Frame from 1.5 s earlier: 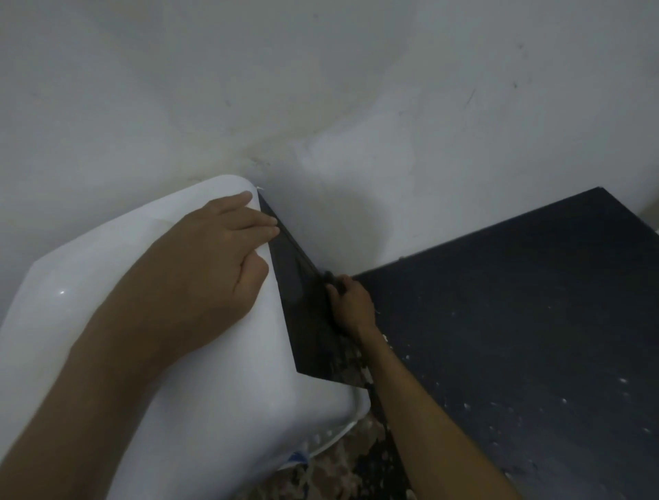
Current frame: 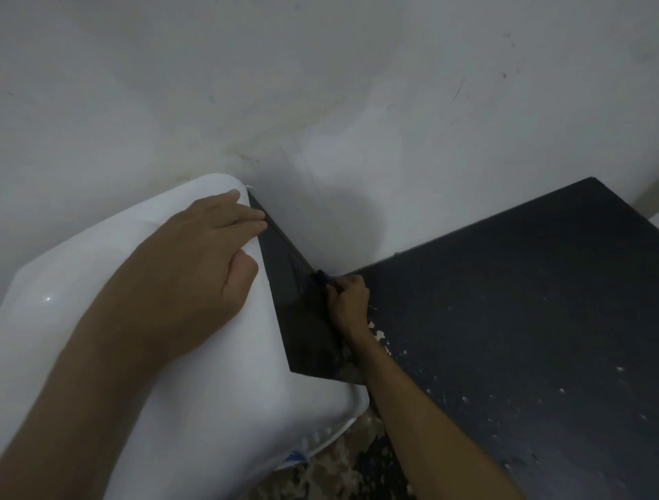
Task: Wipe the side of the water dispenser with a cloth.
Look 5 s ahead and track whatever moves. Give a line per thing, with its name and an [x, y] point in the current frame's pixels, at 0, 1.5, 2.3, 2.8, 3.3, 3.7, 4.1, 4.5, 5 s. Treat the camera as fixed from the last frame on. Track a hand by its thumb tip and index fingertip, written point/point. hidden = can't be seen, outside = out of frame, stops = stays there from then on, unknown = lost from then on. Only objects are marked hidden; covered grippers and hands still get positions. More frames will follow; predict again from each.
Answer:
dark grey and yellow cloth: [323, 280] [322, 311] [333, 303] [351, 340] [292, 282] [346, 342] [345, 322] [359, 407] [297, 288]
right hand: [330, 286]/[328, 280] [328, 321]/[320, 309] [315, 290]/[315, 293] [348, 330]/[342, 328] [267, 273]/[263, 280] [338, 341]/[333, 341] [346, 313]/[342, 307] [351, 338]/[346, 336] [281, 286]/[267, 280]

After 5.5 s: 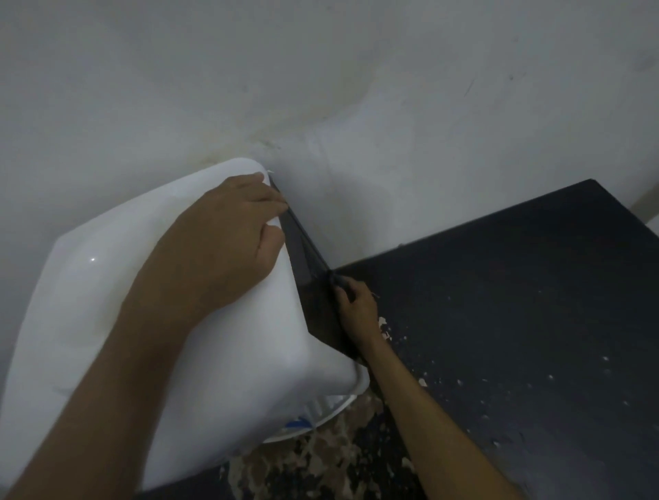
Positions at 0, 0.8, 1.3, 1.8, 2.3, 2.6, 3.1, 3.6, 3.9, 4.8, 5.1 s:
dark grey and yellow cloth: [341, 286] [327, 281] [322, 358] [241, 319] [158, 375] [55, 430] [24, 433] [117, 418] [37, 475] outside outside
left hand: [274, 220]/[287, 193] [268, 218]/[270, 216] [268, 225]/[266, 245] [15, 379]/[40, 303] outside outside outside outside outside outside outside
right hand: [337, 287]/[332, 278] [316, 281]/[313, 258] [321, 358]/[312, 327] [259, 342]/[241, 300] [170, 426]/[141, 396] [39, 470]/[58, 421] [13, 473]/outside [119, 447]/[133, 423] [67, 484]/[26, 487] outside outside

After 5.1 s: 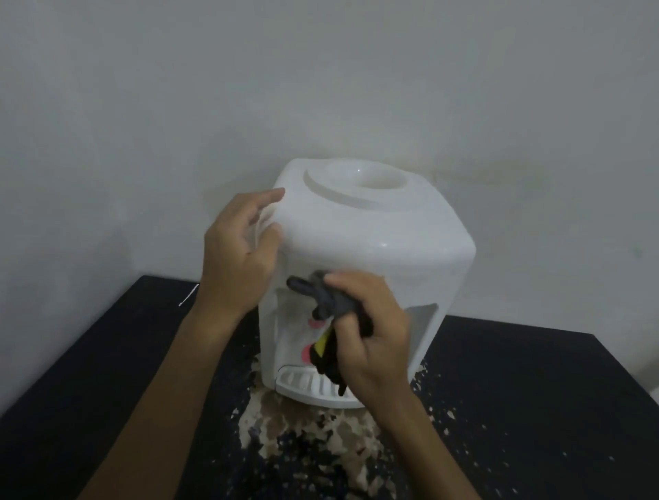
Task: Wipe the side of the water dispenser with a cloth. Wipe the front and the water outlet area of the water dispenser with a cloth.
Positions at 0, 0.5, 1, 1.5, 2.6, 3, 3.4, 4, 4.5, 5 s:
dark grey and yellow cloth: [332, 314] [320, 360] [320, 377] [329, 392] [325, 483] [317, 449] [325, 474] [312, 499] [327, 485] [335, 472]
left hand: [273, 220]/[282, 189] [301, 324]/[324, 323] [307, 323]/[323, 341] [276, 328]/[288, 353] [332, 411]/[344, 402] [294, 428]/[319, 421] [281, 429]/[298, 411] [320, 463]/[333, 442] [291, 445]/[320, 439] [327, 437]/[350, 435]
right hand: [344, 299]/[326, 274] [339, 334]/[337, 328] [328, 367]/[321, 357] [370, 365]/[359, 361] [321, 423]/[295, 443] [360, 447]/[337, 441] [379, 473]/[357, 452] [340, 467]/[317, 455] [362, 450]/[347, 448] [349, 431]/[342, 417]

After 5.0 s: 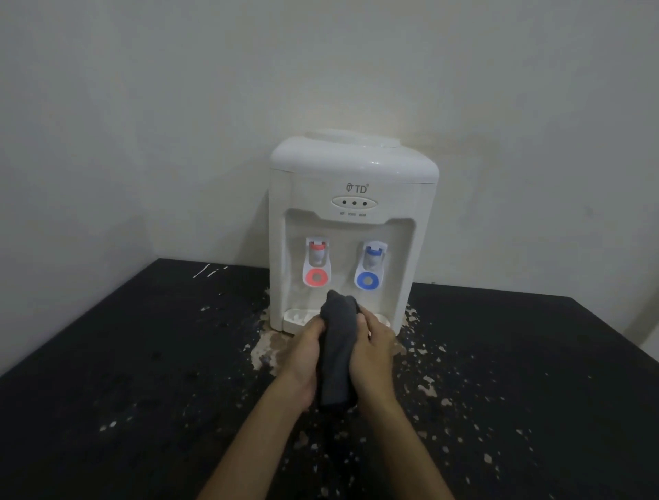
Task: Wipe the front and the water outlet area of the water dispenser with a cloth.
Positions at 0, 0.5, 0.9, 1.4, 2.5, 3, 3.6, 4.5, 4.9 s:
dark grey and yellow cloth: [338, 348] [359, 307] [367, 206] [295, 204] [345, 168] [340, 171] [402, 179] [427, 234] [414, 258]
left hand: [330, 322]/[349, 325] [354, 298]/[351, 280] [289, 237]/[261, 196] [291, 241]/[269, 209] [288, 252]/[269, 210] [304, 218]/[297, 170] [347, 195]/[338, 152] [343, 195]/[336, 153] [350, 189]/[343, 151]
right hand: [347, 304]/[342, 307] [358, 305]/[366, 290] [358, 221]/[369, 198] [298, 226]/[290, 212] [337, 195]/[337, 170] [334, 197]/[336, 172] [387, 210]/[401, 182] [419, 242]/[434, 220] [399, 285]/[411, 260]

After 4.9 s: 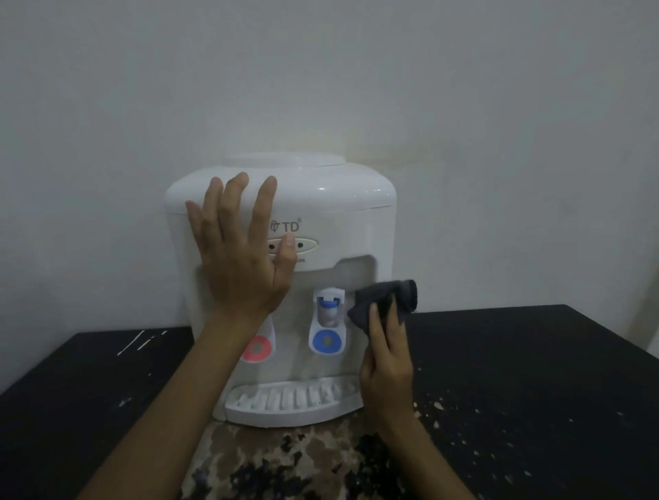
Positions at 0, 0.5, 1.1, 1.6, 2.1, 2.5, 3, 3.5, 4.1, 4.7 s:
dark grey and yellow cloth: [383, 301] [385, 316] [390, 294] [389, 280] [388, 342] [382, 365] [380, 367] [358, 380] [249, 269] [212, 260]
left hand: [281, 227]/[263, 178] [281, 230]/[261, 179] [324, 315]/[302, 262] [352, 342]/[314, 292] [349, 341]/[309, 293] [350, 344]/[311, 295] [349, 343]/[310, 295] [311, 367]/[308, 331] [179, 335]/[182, 301] [171, 327]/[183, 293]
right hand: [370, 338]/[380, 304] [374, 353]/[382, 314] [377, 330]/[393, 292] [378, 316]/[391, 277] [379, 377]/[389, 338] [374, 391]/[381, 353] [368, 392]/[377, 355] [353, 409]/[349, 376] [257, 306]/[248, 274] [216, 290]/[203, 270]

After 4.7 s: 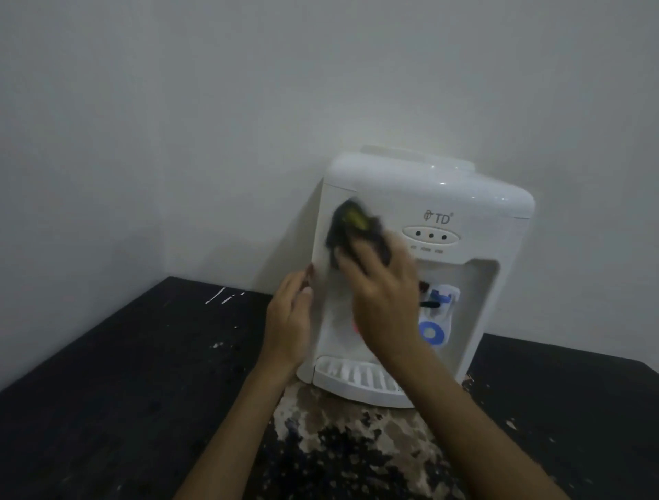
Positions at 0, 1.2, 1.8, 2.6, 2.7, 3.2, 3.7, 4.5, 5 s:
dark grey and yellow cloth: [355, 235] [312, 353] [377, 377] [431, 370] [426, 367] [403, 362] [419, 370] [478, 314] [475, 322]
red hot water tap: [355, 323] [355, 323] [355, 323] [367, 305] [368, 305] [374, 303] stops
left hand: [309, 286]/[315, 260] [274, 273]/[310, 271] [347, 308]/[340, 283] [367, 323]/[359, 334] [370, 323]/[358, 338] [383, 322]/[379, 336] [388, 319]/[386, 337] [447, 318]/[448, 283] [449, 320]/[450, 285]
right hand: [352, 263]/[346, 242] [307, 388]/[299, 370] [392, 390]/[381, 388] [439, 331]/[441, 348] [437, 330]/[440, 350] [415, 322]/[425, 345] [416, 325]/[435, 344] [492, 309]/[490, 316] [474, 336]/[491, 319]

